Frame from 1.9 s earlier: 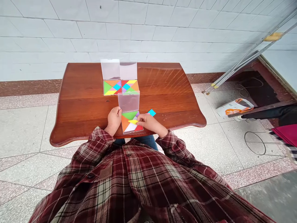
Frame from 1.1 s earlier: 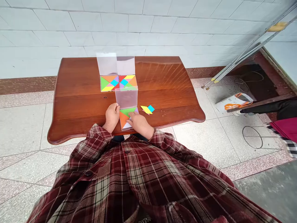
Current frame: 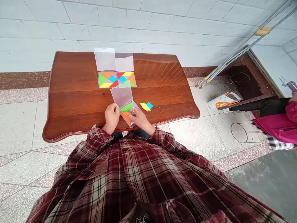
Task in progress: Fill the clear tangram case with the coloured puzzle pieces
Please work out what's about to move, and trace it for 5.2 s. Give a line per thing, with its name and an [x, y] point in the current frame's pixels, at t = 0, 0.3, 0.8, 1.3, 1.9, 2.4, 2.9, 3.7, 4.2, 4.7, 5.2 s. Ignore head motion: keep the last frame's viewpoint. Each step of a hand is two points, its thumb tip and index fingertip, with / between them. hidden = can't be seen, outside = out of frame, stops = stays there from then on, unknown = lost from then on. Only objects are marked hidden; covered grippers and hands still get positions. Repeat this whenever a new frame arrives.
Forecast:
large orange triangle piece: [126, 117] [145, 102] [151, 102] stops
large green triangle piece: [128, 107] [128, 107] [128, 107] [124, 103] [159, 99] [161, 98] stops
small purple triangle piece: [135, 105] [135, 105] [135, 105] [135, 105] [135, 105] [136, 109] [135, 110] [130, 114] [139, 99] [156, 99] [156, 100]
left hand: [117, 107]/[118, 109] [116, 104]/[117, 107] [116, 102]/[117, 104] stops
right hand: [127, 116]/[129, 113] [147, 102]/[147, 102] [132, 109]/[132, 102] [129, 105]/[127, 105] [163, 95]/[159, 96] [134, 113]/[133, 108] [133, 111]/[130, 107] [130, 113]/[128, 112] [139, 103]/[138, 102] [151, 103]/[150, 99] [140, 120]/[136, 115]

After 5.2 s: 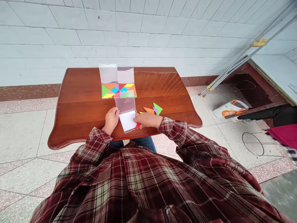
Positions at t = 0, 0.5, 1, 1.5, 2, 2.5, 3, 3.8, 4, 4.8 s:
red triangle piece: [138, 126] [138, 124] [135, 113] [132, 116] [133, 112] stops
right hand: [141, 129]/[138, 123] [141, 122]/[140, 122] [136, 114]/[137, 114] [133, 119]/[135, 117] [135, 114]/[136, 112] [154, 113]/[155, 111] [151, 115]/[154, 111] [148, 110]/[151, 104] [148, 111]/[151, 104] [151, 104]/[152, 104]

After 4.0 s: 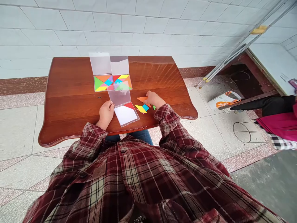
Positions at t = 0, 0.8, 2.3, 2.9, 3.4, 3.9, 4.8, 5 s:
large orange triangle piece: [143, 100] [145, 100] [119, 118] stops
large green triangle piece: [154, 108] [154, 108] [154, 108] [154, 101] [154, 103] [155, 102] [130, 117] [131, 118]
right hand: [144, 104]/[146, 97] [147, 97]/[147, 97] [125, 116]/[124, 117] [152, 104]/[156, 99] [151, 103]/[157, 99] [153, 106]/[156, 101] [133, 114]/[131, 115] [132, 115]/[132, 116]

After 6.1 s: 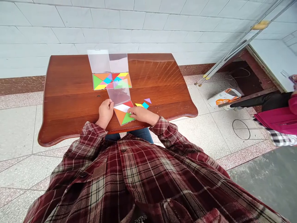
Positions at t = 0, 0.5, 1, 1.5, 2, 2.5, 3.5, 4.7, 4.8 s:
yellow parallelogram piece: [139, 105] [139, 105] [139, 106] [124, 110] [122, 110] [120, 110] stops
right hand: [131, 116]/[128, 114] [149, 103]/[147, 101] [141, 109]/[142, 107] [125, 110]/[126, 107] [124, 110]/[125, 106] [125, 111]/[122, 107] [123, 109]/[123, 106] stops

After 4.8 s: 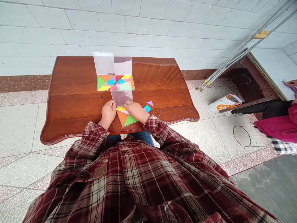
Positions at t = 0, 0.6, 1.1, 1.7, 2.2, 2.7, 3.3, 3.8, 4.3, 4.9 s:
small purple triangle piece: [150, 103] [150, 103] [150, 103] [150, 103] [150, 103] [150, 103] [151, 102] [149, 102] [147, 104] [129, 110]
blue square piece: [148, 108] [148, 108] [147, 107] [149, 107] [132, 113] stops
right hand: [127, 109]/[124, 109] [148, 98]/[145, 97] [148, 109]/[146, 106] [148, 110]/[151, 104] [133, 116]/[132, 109] [135, 114]/[133, 110] [153, 103]/[153, 102] [150, 104]/[150, 100] [149, 104]/[149, 103] [131, 109]/[129, 110]

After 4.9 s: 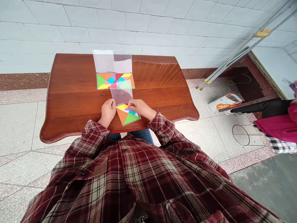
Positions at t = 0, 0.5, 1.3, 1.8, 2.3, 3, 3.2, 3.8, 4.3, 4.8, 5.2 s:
right hand: [130, 108]/[129, 109] [128, 110]/[127, 112] [147, 106]/[144, 106] [136, 112]/[135, 113] [134, 112]/[132, 110] [134, 114]/[133, 115] [134, 115]/[132, 117] [133, 116]/[131, 115] [132, 118]/[128, 115] [130, 117]/[128, 115] [129, 118]/[128, 116]

